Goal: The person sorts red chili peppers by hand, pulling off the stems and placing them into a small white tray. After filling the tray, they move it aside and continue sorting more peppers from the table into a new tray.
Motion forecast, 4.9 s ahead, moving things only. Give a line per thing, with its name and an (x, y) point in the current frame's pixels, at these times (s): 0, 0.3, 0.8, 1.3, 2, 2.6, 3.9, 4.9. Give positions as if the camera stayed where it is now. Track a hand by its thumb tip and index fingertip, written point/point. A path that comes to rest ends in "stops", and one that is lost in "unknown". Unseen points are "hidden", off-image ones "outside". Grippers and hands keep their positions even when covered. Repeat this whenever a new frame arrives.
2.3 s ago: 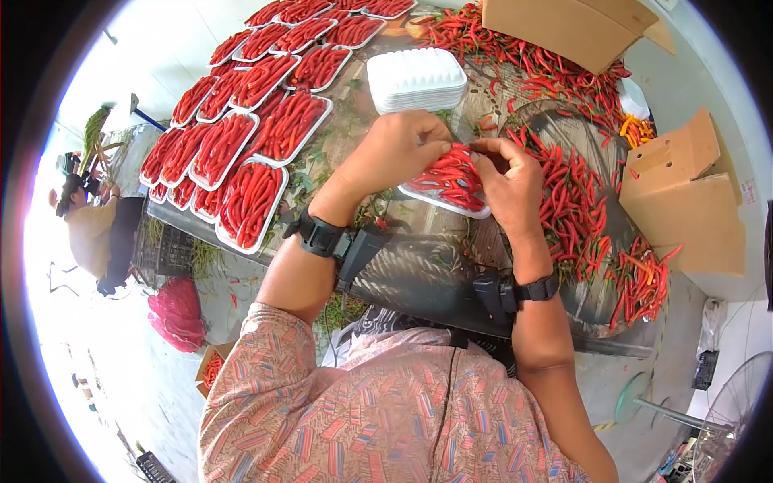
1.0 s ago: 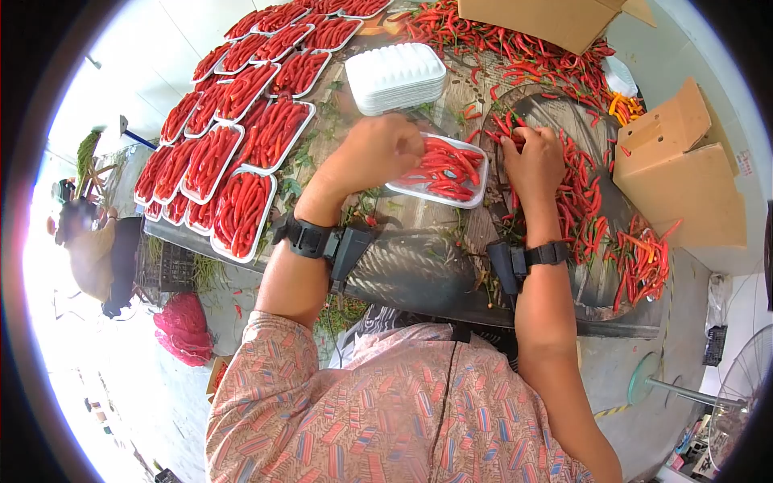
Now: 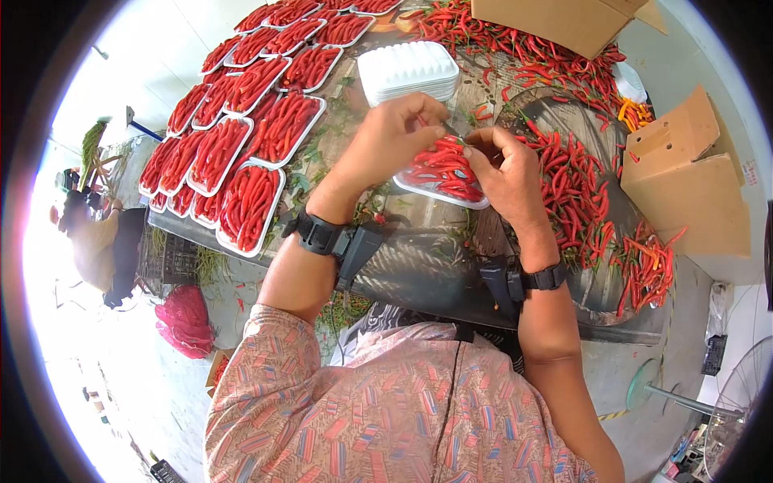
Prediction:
red chili pepper: (423, 122) (423, 125) (417, 113) (443, 142) (444, 148) hidden hidden hidden
red chili pepper: hidden hidden hidden hidden hidden (553, 151) (499, 124) (454, 154)
left hand: (439, 132)/(440, 117) (441, 139)/(446, 125) (429, 132)/(437, 118) (445, 149)/(453, 134) (439, 155)/(445, 141) (436, 149)/(441, 140) (459, 152)/(457, 141) (419, 123)/(410, 119)
right hand: (469, 148)/(471, 142) (466, 150)/(468, 144) (456, 205)/(455, 216) (471, 156)/(467, 154) (483, 168)/(486, 159) (539, 156)/(554, 160) (479, 143)/(480, 133) (474, 168)/(478, 159)

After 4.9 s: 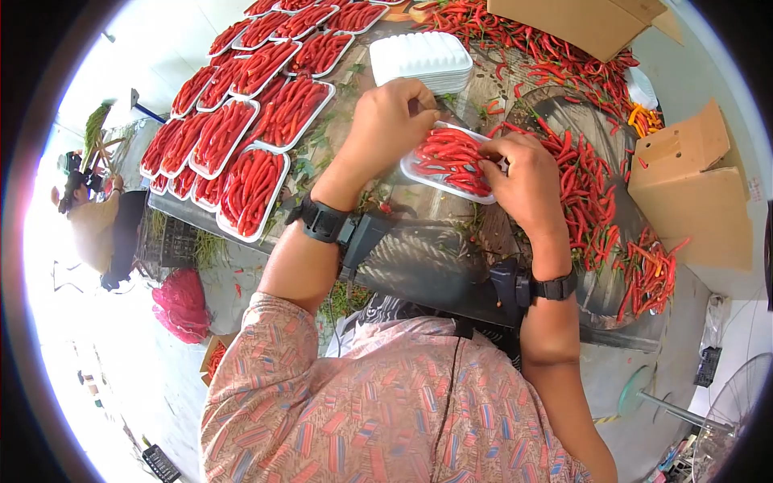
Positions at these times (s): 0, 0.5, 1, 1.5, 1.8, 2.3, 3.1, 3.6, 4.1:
red chili pepper: hidden hidden hidden (571, 129) (520, 132) (485, 119) (469, 113) (431, 133) (470, 155)
left hand: (431, 113)/(421, 109) (446, 148)/(444, 139) (446, 149)/(443, 145) (446, 142)/(441, 137) (460, 139)/(461, 133) (474, 151)/(470, 144) (474, 134)/(471, 126) (440, 149)/(444, 141) (446, 157)/(449, 147)
right hand: (485, 163)/(489, 153) (482, 171)/(482, 157) (536, 142)/(536, 125) (567, 133)/(569, 125) (528, 126)/(525, 111) (491, 133)/(482, 123) (482, 146)/(480, 141) (508, 140)/(501, 153) (479, 163)/(480, 149)

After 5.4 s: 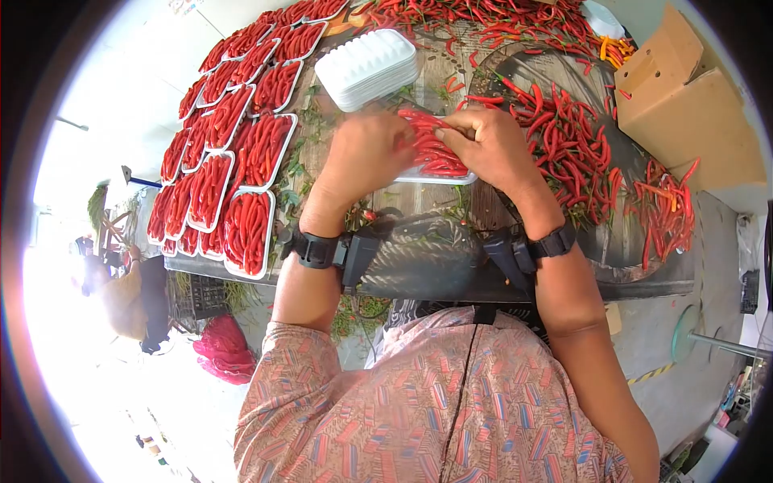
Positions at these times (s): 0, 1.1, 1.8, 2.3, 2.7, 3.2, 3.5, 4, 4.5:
left hand: (407, 152)/(401, 139) (400, 125)/(396, 122) (393, 123)/(396, 104) (392, 130)/(392, 119) (389, 133)/(393, 120) (397, 152)/(392, 142) (400, 158)/(393, 149) (401, 160)/(393, 151) (404, 162)/(395, 152)
right hand: (440, 131)/(445, 123) (446, 124)/(444, 114) (444, 132)/(445, 124) (446, 139)/(446, 127) (444, 139)/(445, 130) (452, 141)/(448, 129) (448, 148)/(446, 138) (446, 146)/(440, 134) (440, 144)/(439, 134)

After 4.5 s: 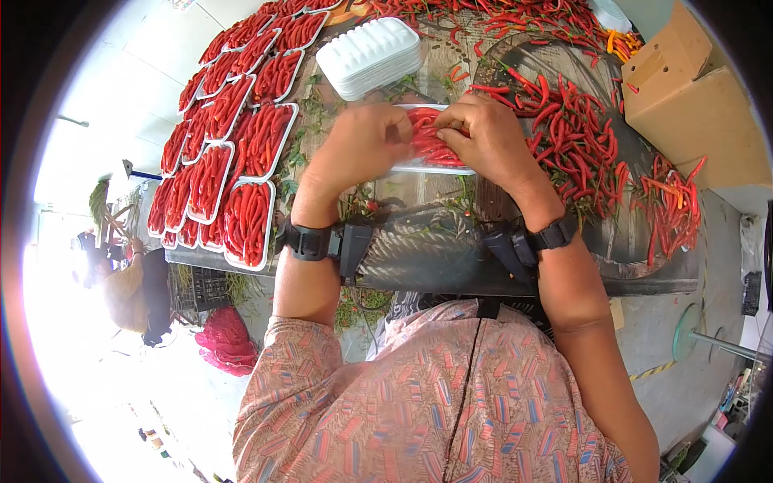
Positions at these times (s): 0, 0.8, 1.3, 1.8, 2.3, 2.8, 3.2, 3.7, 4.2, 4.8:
red chili pepper: hidden hidden (515, 111) (499, 93) (445, 107) (413, 108) hidden hidden hidden hidden
left hand: (407, 152)/(397, 141) (414, 146)/(407, 137) (412, 146)/(407, 138) (416, 125)/(412, 118) (422, 119)/(420, 117) (396, 98)/(385, 110) (380, 87)/(375, 93) (371, 89)/(362, 89) (376, 93)/(375, 86) (425, 104)/(422, 90)
right hand: (444, 133)/(443, 123) (445, 131)/(444, 125) (521, 120)/(518, 105) (503, 77)/(500, 78) (459, 91)/(451, 85) (427, 118)/(426, 103) unknown

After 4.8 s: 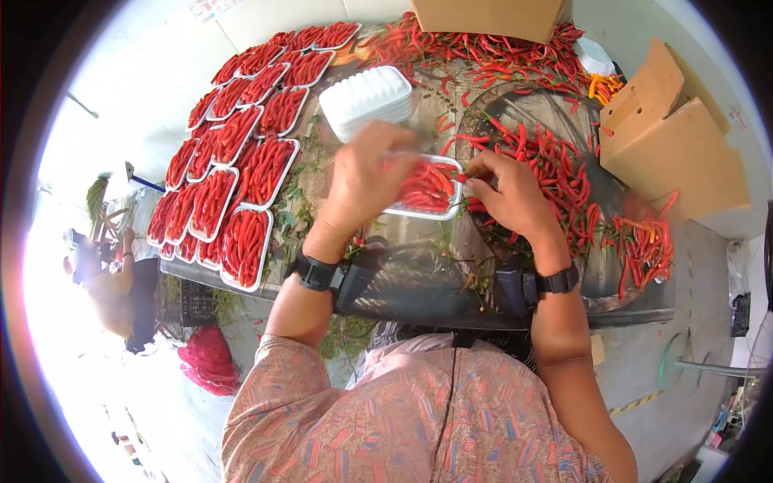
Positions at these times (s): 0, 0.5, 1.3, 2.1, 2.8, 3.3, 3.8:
red chili pepper: (465, 179) (476, 172) (483, 145) (416, 182) (414, 188) hidden hidden
left hand: (410, 154)/(409, 141) (442, 178)/(435, 173) (373, 136)/(373, 136) (397, 187)/(394, 174) stops
right hand: (468, 181)/(468, 170) (467, 175)/(468, 159) (479, 153)/(473, 147) (440, 191)/(440, 179) (436, 189)/(436, 182) (480, 204)/(478, 195) (479, 207)/(478, 197)

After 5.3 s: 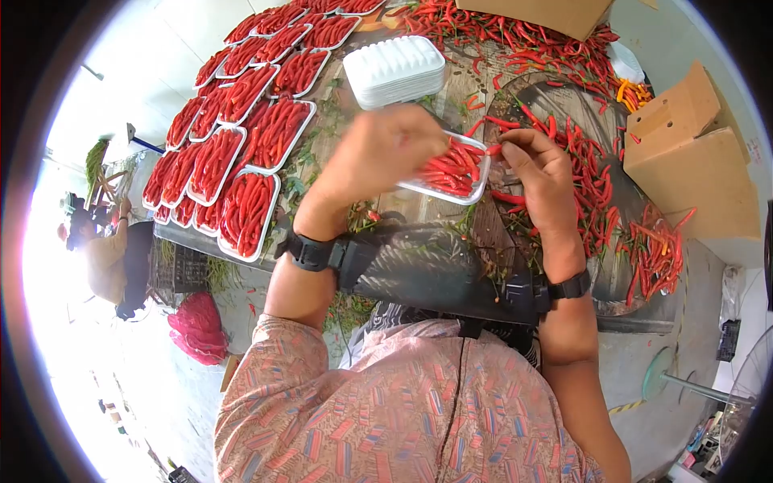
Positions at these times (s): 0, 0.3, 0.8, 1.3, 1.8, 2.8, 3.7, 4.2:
red chili pepper: (495, 149) (471, 159) (459, 171) hidden hidden hidden hidden hidden
red chili pepper: hidden hidden hidden hidden (500, 194) (498, 159) (485, 163) (461, 171)
left hand: (438, 150)/(435, 145) (411, 129)/(406, 114) (437, 178)/(438, 165) (403, 171)/(404, 160) (401, 167)/(397, 159) (430, 168)/(422, 163) (425, 160)/(425, 155) (439, 174)/(436, 160)
right hand: (499, 148)/(494, 142) (472, 168)/(475, 155) (460, 177)/(461, 167) (484, 170)/(485, 156) (508, 198)/(510, 186) (504, 157)/(497, 143) (495, 151)/(487, 150) (461, 181)/(466, 172)

